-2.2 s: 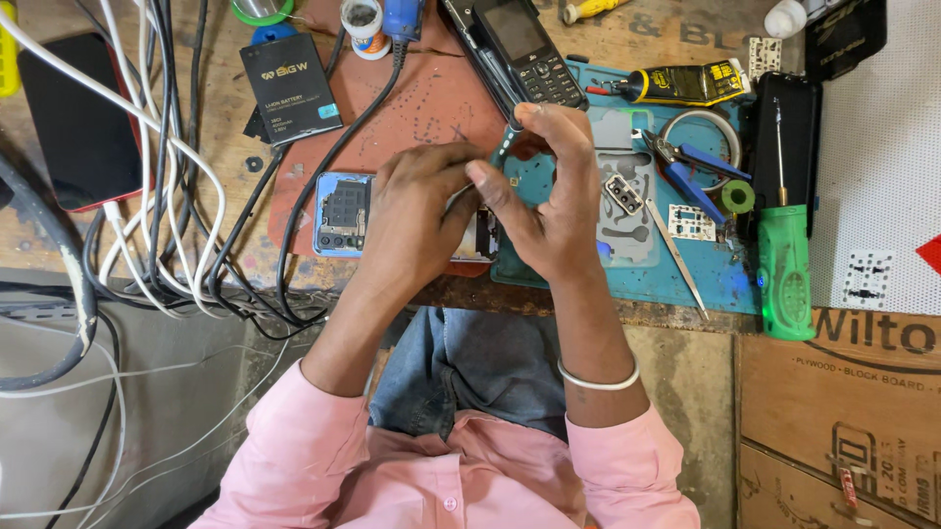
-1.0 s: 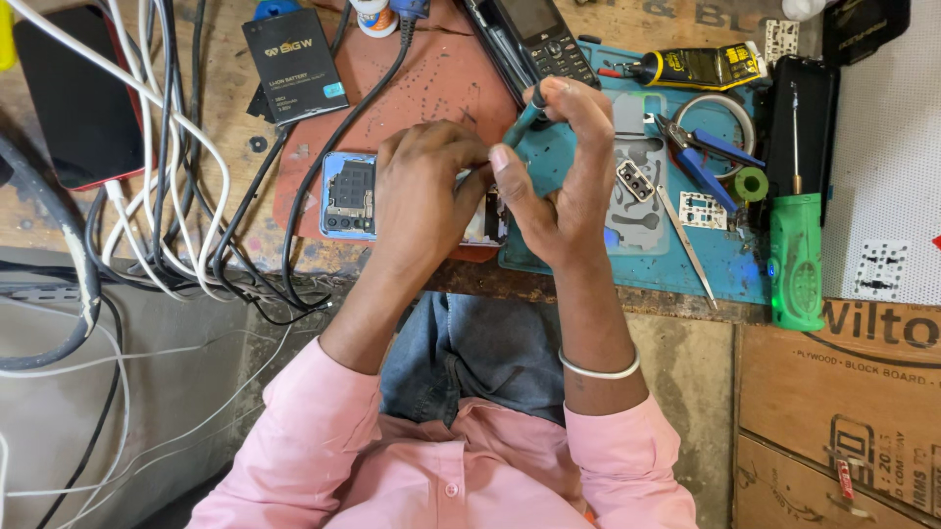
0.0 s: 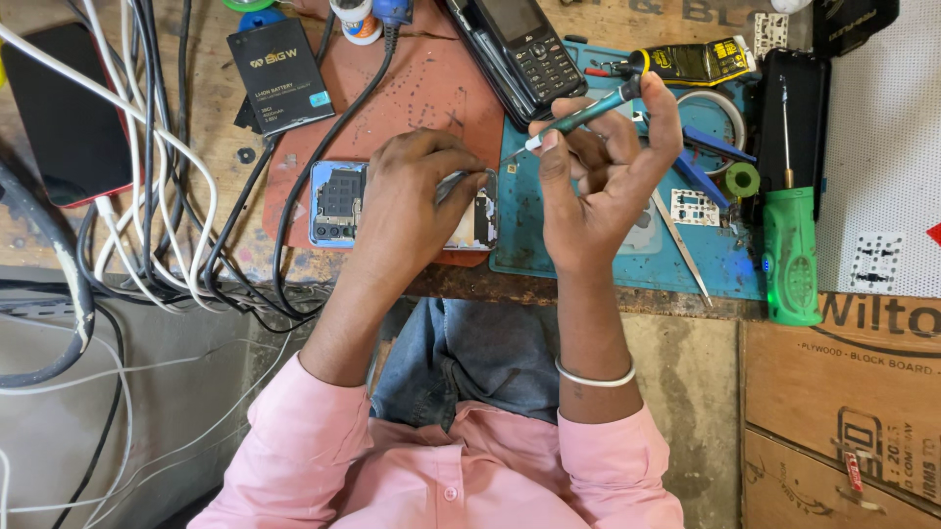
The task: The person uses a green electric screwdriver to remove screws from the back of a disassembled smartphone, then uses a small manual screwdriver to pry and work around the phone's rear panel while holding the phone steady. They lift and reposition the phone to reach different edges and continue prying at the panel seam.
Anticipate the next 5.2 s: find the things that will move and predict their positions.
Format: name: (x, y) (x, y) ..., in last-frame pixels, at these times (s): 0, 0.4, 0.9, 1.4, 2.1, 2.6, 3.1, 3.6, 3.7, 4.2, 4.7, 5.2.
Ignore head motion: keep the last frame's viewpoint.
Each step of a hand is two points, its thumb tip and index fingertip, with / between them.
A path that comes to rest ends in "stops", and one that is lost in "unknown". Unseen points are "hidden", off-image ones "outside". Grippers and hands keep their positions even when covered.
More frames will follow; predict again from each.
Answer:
slim green precision screwdriver: (582, 116) (583, 116) (584, 116) (646, 130) (765, 177) (747, 174) (546, 150) (558, 140) (554, 140) (518, 140) (530, 131) (523, 132)
left hand: (484, 184)/(477, 168) (482, 177)/(469, 173) (472, 186)/(470, 181) (475, 179)/(466, 166) (575, 200)/(561, 193) (535, 182)/(543, 144) (492, 246)/(461, 195) (495, 246)/(452, 205) (495, 246)/(451, 207) (496, 246)/(454, 205) (482, 214)/(461, 185) (496, 180)/(497, 166)
right hand: (549, 138)/(650, 96) (547, 137)/(650, 96) (549, 135)/(649, 95) (615, 139)/(744, 130) (743, 174)/(876, 212) (707, 174)/(841, 186) (522, 177)/(602, 134) (534, 163)/(617, 126) (531, 161)/(613, 120) (510, 155)/(543, 106) (520, 147)/(562, 97) (492, 173)/(556, 104)

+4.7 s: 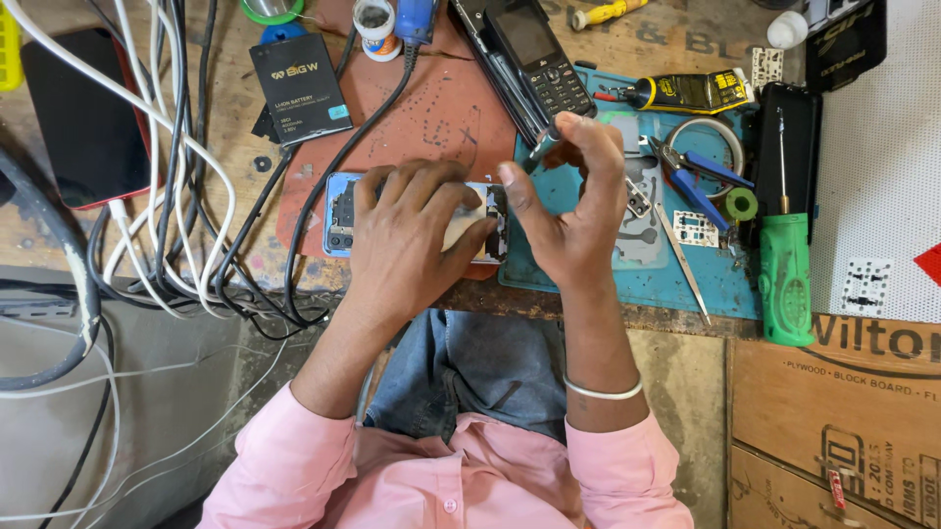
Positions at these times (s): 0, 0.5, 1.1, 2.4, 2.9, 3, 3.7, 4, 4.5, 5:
slim green precision screwdriver: (540, 150) (535, 152) (545, 147) (753, 215) (563, 184) (561, 186) (538, 181) (538, 181) (544, 186) (577, 185)
left hand: (489, 229)/(469, 200) (502, 195)/(503, 182) (509, 203)/(500, 174) (585, 210)/(607, 182) (501, 266)/(459, 188) (503, 266)/(460, 187) (497, 229)/(498, 192) (498, 220)/(507, 199) (510, 215)/(494, 199) (521, 237)/(501, 188)
right hand: (529, 165)/(573, 119) (502, 190)/(570, 126) (522, 165)/(576, 113) (730, 213)/(849, 239) (546, 205)/(622, 167) (545, 207)/(618, 167) (525, 198)/(573, 156) (503, 210)/(572, 155) (515, 206)/(586, 158) (550, 201)/(637, 165)

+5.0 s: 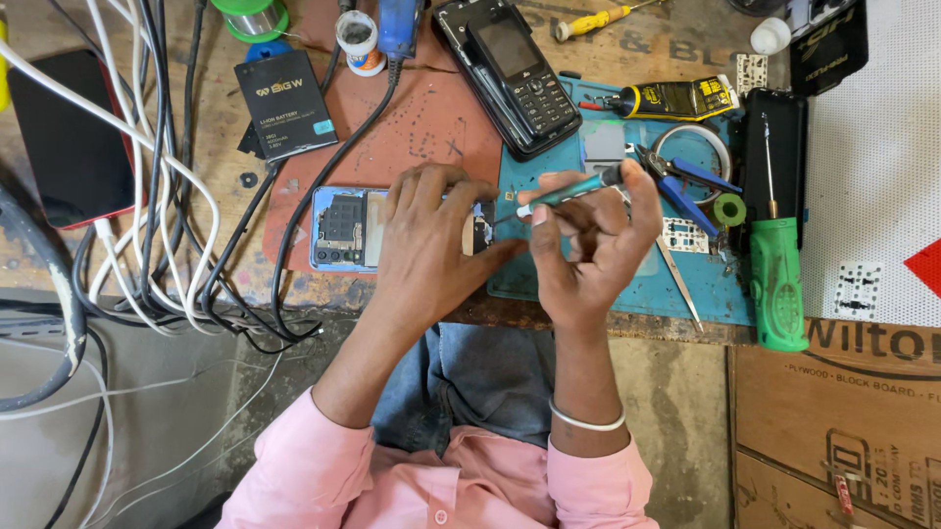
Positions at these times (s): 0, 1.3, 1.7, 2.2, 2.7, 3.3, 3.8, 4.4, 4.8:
slim green precision screwdriver: (565, 194) (705, 221) (555, 210) (530, 224) (543, 207) (523, 217) (526, 216) (519, 222) (518, 223)
left hand: (511, 246)/(490, 198) (551, 205)/(550, 179) (488, 275)/(468, 209) (493, 274)/(470, 214) (493, 272)/(472, 214) (493, 272)/(474, 215) (493, 270)/(472, 215) (485, 254)/(492, 237) (482, 259)/(488, 232)
right hand: (538, 210)/(624, 173) (671, 220)/(788, 225) (531, 227)/(607, 189) (511, 237)/(567, 201) (521, 222)/(583, 179) (515, 230)/(560, 191) (521, 233)/(561, 190) (487, 250)/(555, 197) (490, 243)/(548, 202)

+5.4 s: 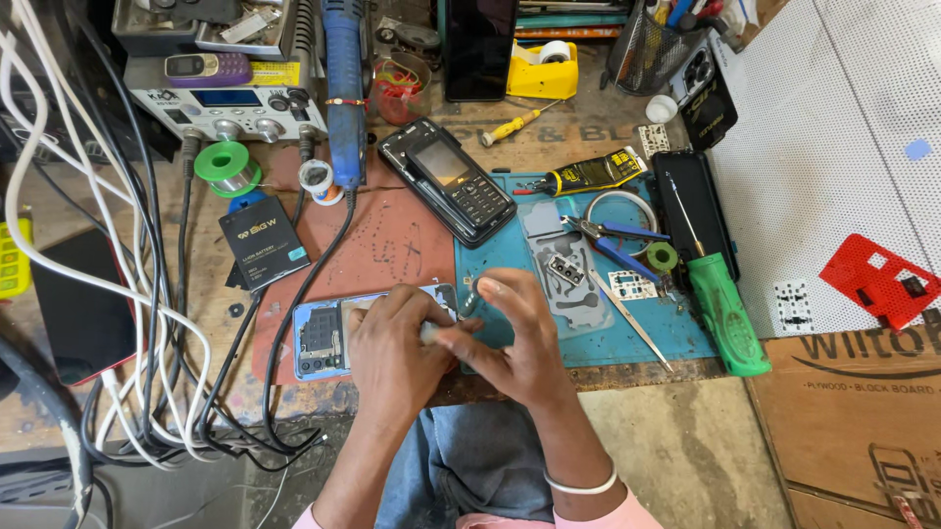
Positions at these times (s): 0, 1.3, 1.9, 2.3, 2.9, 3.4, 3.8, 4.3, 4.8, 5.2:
slim green precision screwdriver: (470, 303) (683, 289) (505, 302) (498, 313) (483, 326) (487, 322) (489, 320) (491, 324) (488, 324) (509, 310)
left hand: (469, 326)/(451, 312) (550, 290)/(556, 272) (451, 363)/(417, 310) (450, 363)/(430, 320) (454, 361)/(444, 351) (457, 359)/(441, 354) (458, 360)/(450, 341) (462, 358)/(440, 353) (470, 350)/(462, 337) (484, 362)/(454, 334)
right hand: (452, 329)/(491, 280) (663, 292)/(764, 300) (490, 323)/(535, 271) (490, 331)/(529, 279) (476, 342)/(505, 302) (482, 338)/(507, 299) (489, 339)/(519, 292) (484, 337)/(518, 302) (475, 358)/(513, 306) (501, 330)/(551, 280)

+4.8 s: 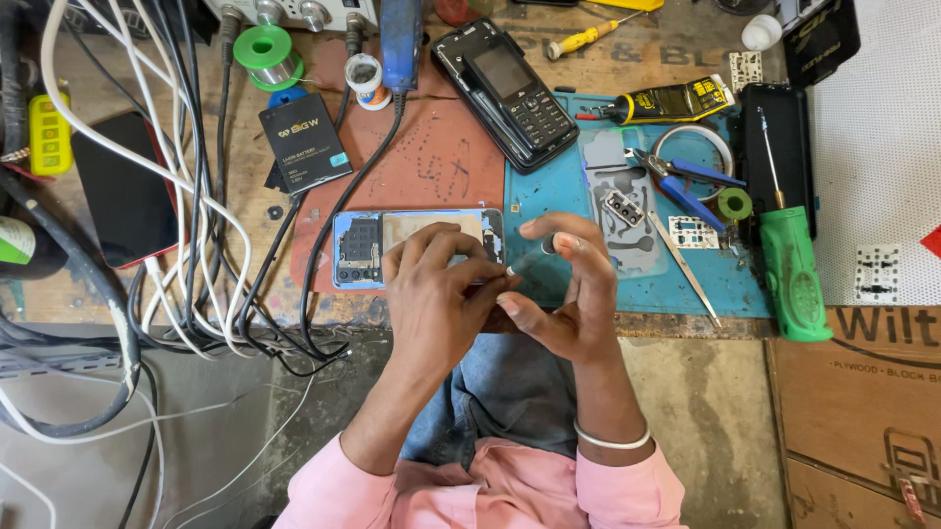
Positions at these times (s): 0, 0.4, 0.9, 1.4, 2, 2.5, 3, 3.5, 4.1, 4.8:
slim green precision screwdriver: (532, 257) (554, 246) (776, 266) (568, 263) (570, 267) (578, 305) (570, 285) (581, 319) (544, 286) hidden
left hand: (504, 284)/(498, 270) (518, 298)/(491, 265) (577, 253)/(579, 238) (478, 302)/(462, 269) (480, 295)/(470, 282) (479, 297)/(473, 286) (481, 296)/(476, 278) (479, 293)/(477, 282) (481, 292)/(473, 279) (468, 292)/(472, 263)
right hand: (512, 291)/(564, 240) (541, 266)/(607, 217) (744, 260)/(869, 292) (553, 268)/(626, 222) (550, 267)/(594, 245) (554, 303)/(593, 292) (549, 291)/(582, 280) (553, 314)/(602, 297) (514, 286)/(588, 253) (462, 272)/(483, 252)

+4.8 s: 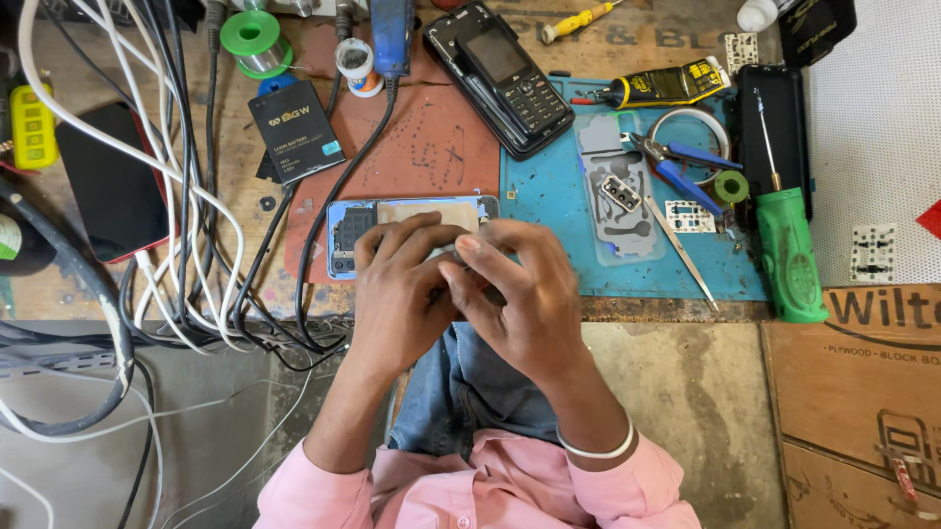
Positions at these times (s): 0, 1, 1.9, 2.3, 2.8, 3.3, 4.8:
slim green precision screwdriver: hidden (488, 253) (509, 250) (511, 244) (508, 248) (518, 240) (615, 224)
left hand: (466, 282)/(468, 252) (469, 273)/(472, 263) (490, 271)/(491, 256) (499, 265)/(485, 245) (497, 280)/(491, 241) (502, 271)/(483, 242) (474, 263)/(471, 257)
right hand: (459, 261)/(480, 239) (469, 258)/(489, 216) (503, 261)/(522, 211) (502, 258)/(533, 212) (488, 263)/(518, 207) (504, 257)/(542, 195) (584, 230)/(688, 201)

